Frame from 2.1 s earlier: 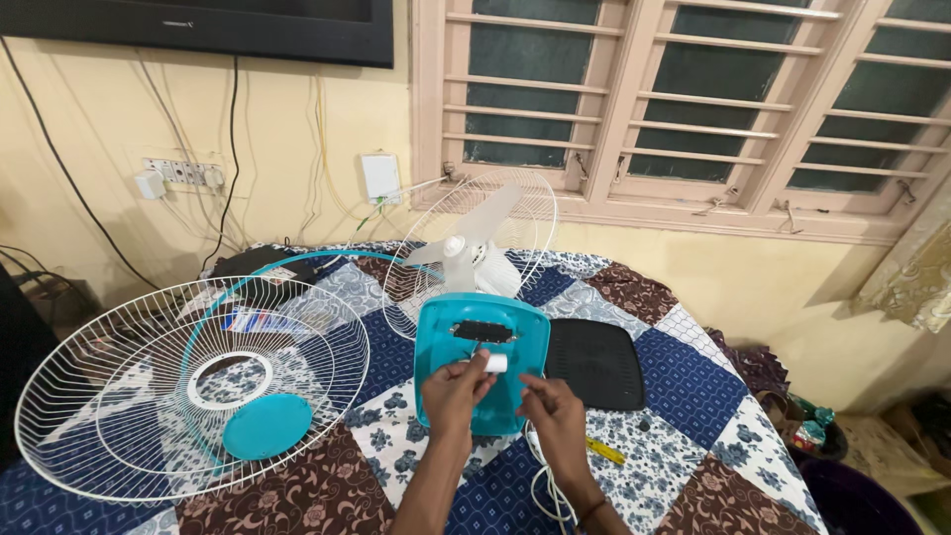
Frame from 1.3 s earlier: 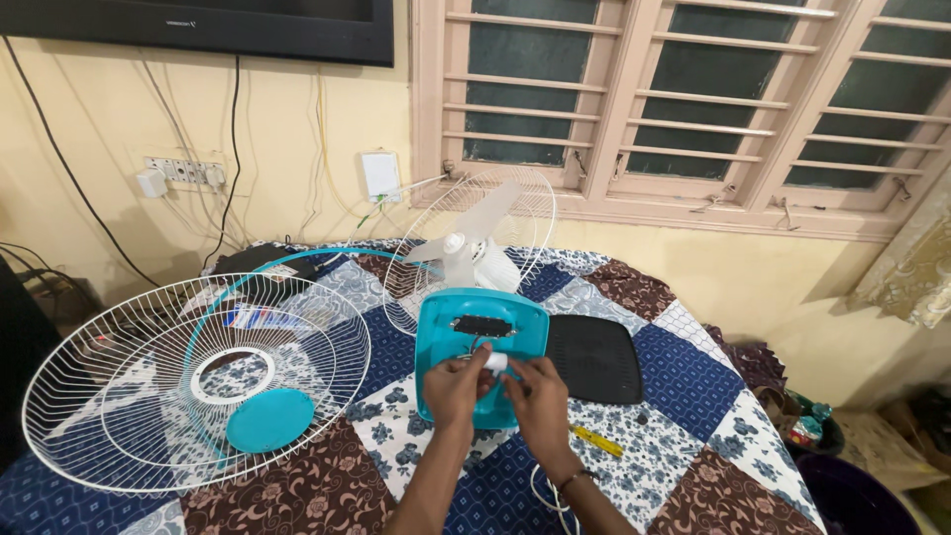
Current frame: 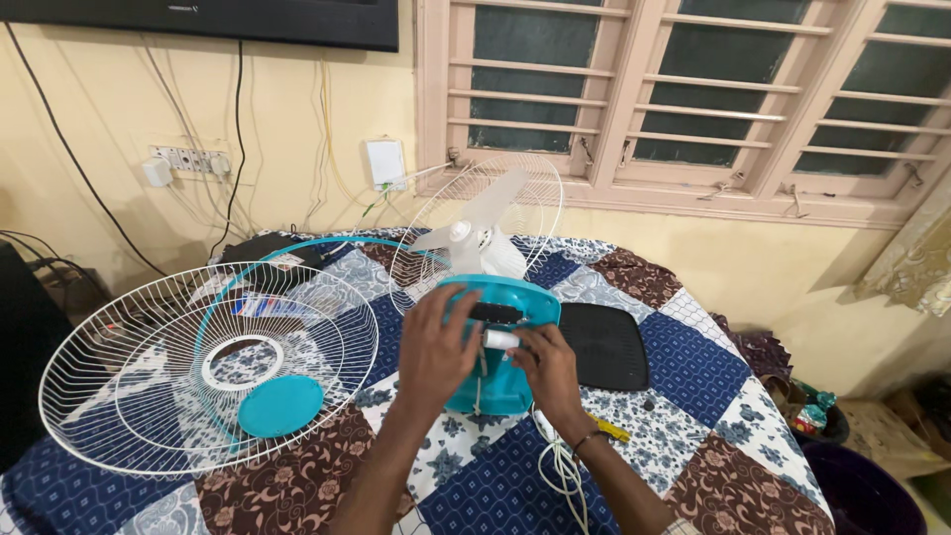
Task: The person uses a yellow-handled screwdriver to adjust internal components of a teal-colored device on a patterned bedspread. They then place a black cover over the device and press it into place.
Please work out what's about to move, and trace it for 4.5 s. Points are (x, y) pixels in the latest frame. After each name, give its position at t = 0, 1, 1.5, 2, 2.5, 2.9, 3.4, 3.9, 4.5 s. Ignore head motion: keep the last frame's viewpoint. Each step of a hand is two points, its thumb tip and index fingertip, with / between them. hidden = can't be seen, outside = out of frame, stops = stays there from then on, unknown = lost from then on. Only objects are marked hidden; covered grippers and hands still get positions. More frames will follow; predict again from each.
left hand: (481, 325)/(475, 289) (504, 359)/(516, 273) (498, 357)/(507, 270) (498, 354)/(509, 268) (493, 354)/(498, 332) (495, 350)/(499, 334) (491, 349)/(497, 333) (489, 350)/(487, 337) (491, 349)/(486, 337)
right hand: (511, 352)/(512, 333) (512, 352)/(513, 334) (510, 351)/(512, 335) (510, 353)/(513, 333) (512, 351)/(515, 333) (511, 351)/(516, 331) (518, 350)/(517, 331) (514, 366)/(514, 362) (506, 364)/(503, 362)

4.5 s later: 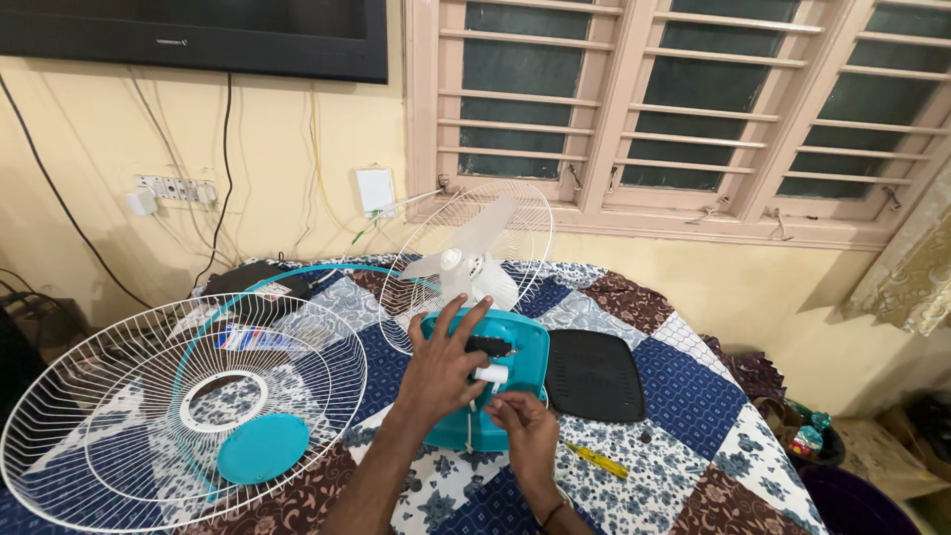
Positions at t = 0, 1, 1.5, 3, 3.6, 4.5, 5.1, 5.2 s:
yellow-handled screwdriver: (593, 458) (593, 458) (593, 458) (593, 458) (593, 458) (593, 458) (604, 451) (615, 436)
right hand: (499, 400)/(496, 398) (496, 399)/(497, 394) (495, 394)/(490, 399) (491, 404)/(503, 401) (495, 390)/(484, 403) (588, 421)/(591, 417) (602, 453)/(604, 452) (612, 447)/(612, 446)

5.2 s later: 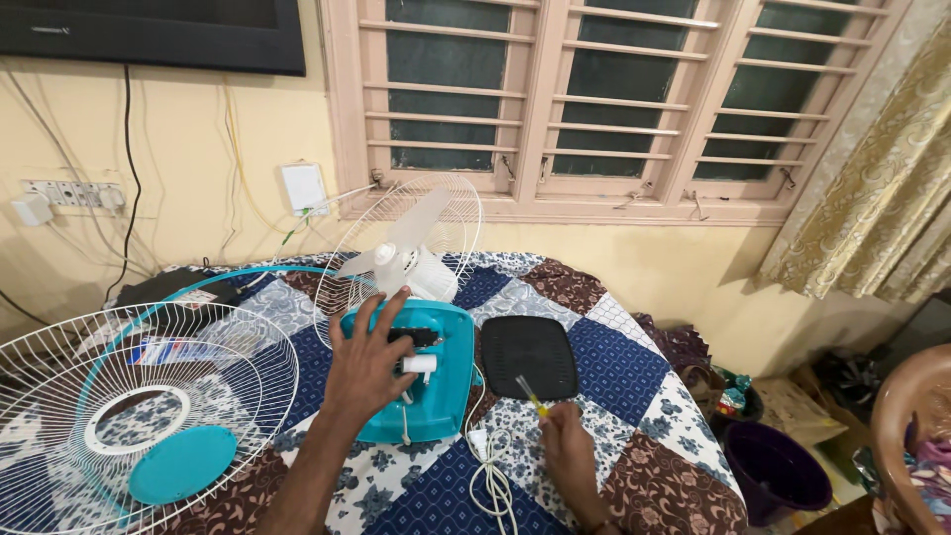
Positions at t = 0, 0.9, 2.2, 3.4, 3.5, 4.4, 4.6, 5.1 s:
yellow-handled screwdriver: (539, 407) (446, 416) (436, 407) (449, 415) (453, 416) (439, 415) stops
right hand: (546, 420)/(546, 420) (447, 428)/(447, 404) (440, 435)/(442, 401) (453, 418)/(450, 406) (456, 422)/(457, 404) (446, 425)/(446, 408) (444, 416)/(439, 405) (451, 419)/(442, 412)

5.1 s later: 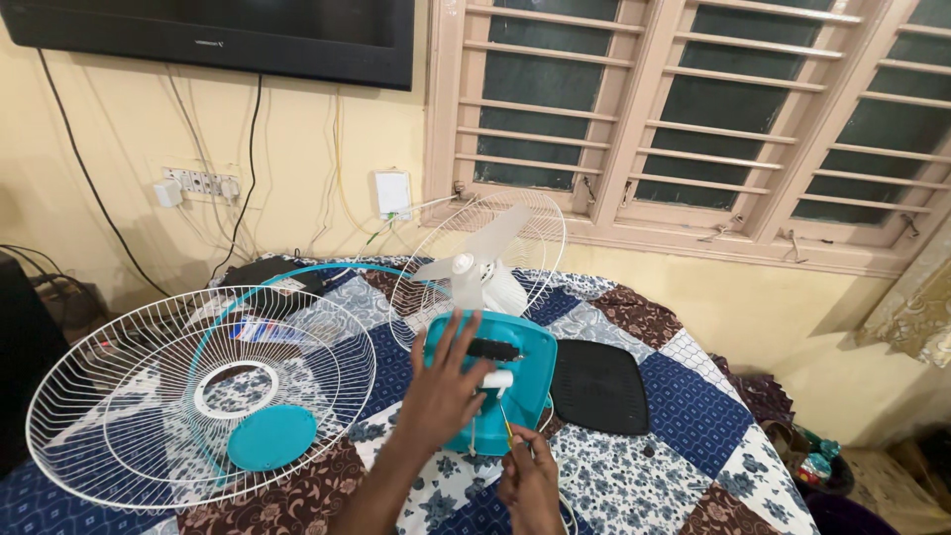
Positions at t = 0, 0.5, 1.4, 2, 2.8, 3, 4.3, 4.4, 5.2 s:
left hand: (482, 398)/(484, 375) (486, 390)/(479, 379) (501, 376)/(498, 341) (491, 385)/(499, 311) (489, 395)/(490, 364) (490, 391)/(486, 374) stops
right hand: (516, 437)/(507, 428) (517, 436)/(509, 432) (519, 441)/(513, 448) (521, 439)/(517, 441) (514, 446)/(516, 416) (514, 444)/(510, 423) (516, 435)/(500, 425) (517, 435)/(500, 428) (513, 443)/(517, 430)

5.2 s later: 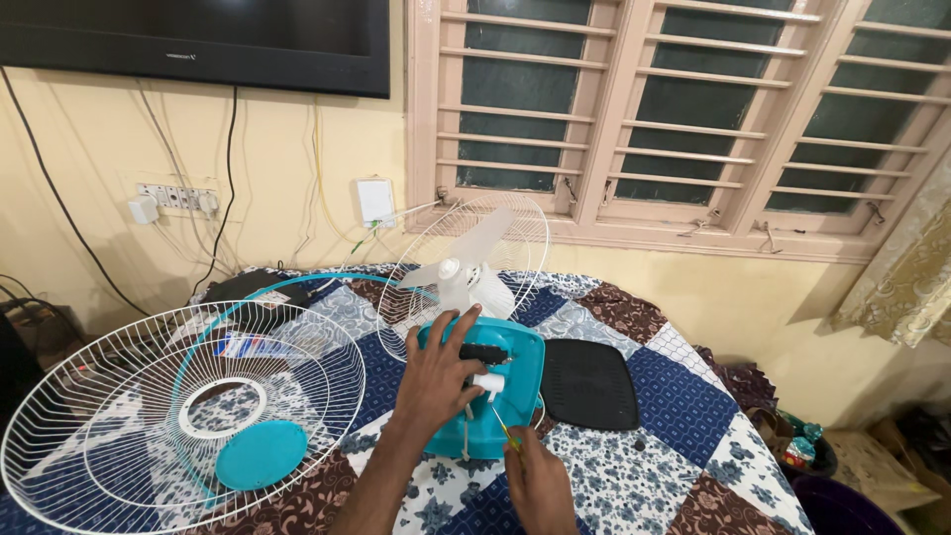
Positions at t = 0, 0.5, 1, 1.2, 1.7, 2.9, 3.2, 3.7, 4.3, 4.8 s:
left hand: (483, 396)/(478, 380) (484, 395)/(479, 378) (483, 400)/(477, 381) (483, 397)/(477, 379) (481, 398)/(477, 380) (480, 396)/(473, 379) (481, 396)/(473, 380) (484, 393)/(473, 368) (484, 393)/(486, 361) (485, 396)/(480, 379)
right hand: (507, 447)/(510, 434) (509, 442)/(511, 433) (506, 433)/(492, 433) (517, 436)/(495, 433) (524, 435)/(511, 428) (499, 436)/(496, 419) (515, 431)/(490, 423) (531, 442)/(517, 449) (517, 458)/(518, 422) (515, 454)/(518, 431)

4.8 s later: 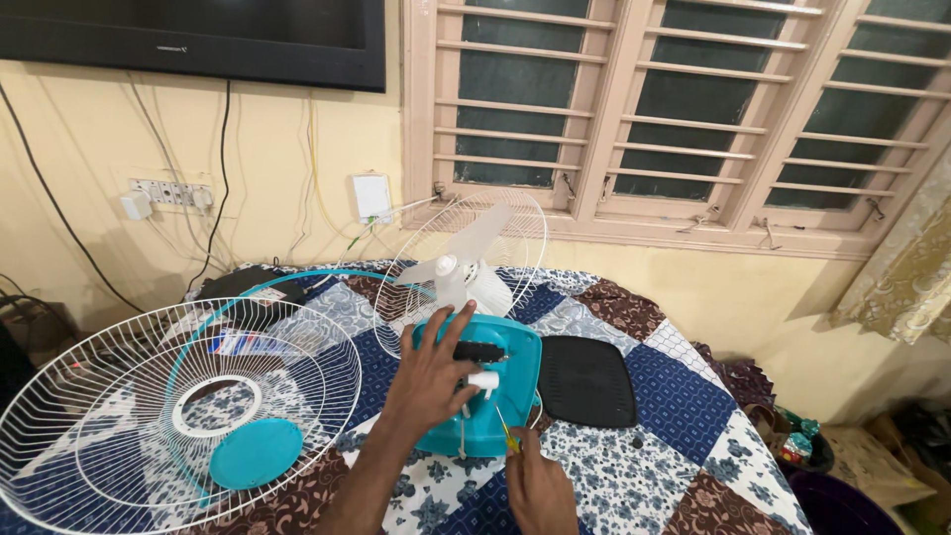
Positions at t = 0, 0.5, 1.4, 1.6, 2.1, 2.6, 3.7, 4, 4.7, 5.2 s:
yellow-handled screwdriver: (510, 438) (504, 435) (504, 432) (499, 428) (500, 432) (527, 424) (503, 431) (502, 435) (520, 425) (507, 429)
right hand: (510, 452)/(513, 429) (504, 451)/(506, 422) (503, 449)/(504, 415) (500, 450)/(502, 424) (519, 438)/(497, 429) (528, 436)/(531, 426) (505, 431)/(498, 427) (515, 436)/(495, 432) (522, 429)/(523, 411) (508, 446)/(506, 416)

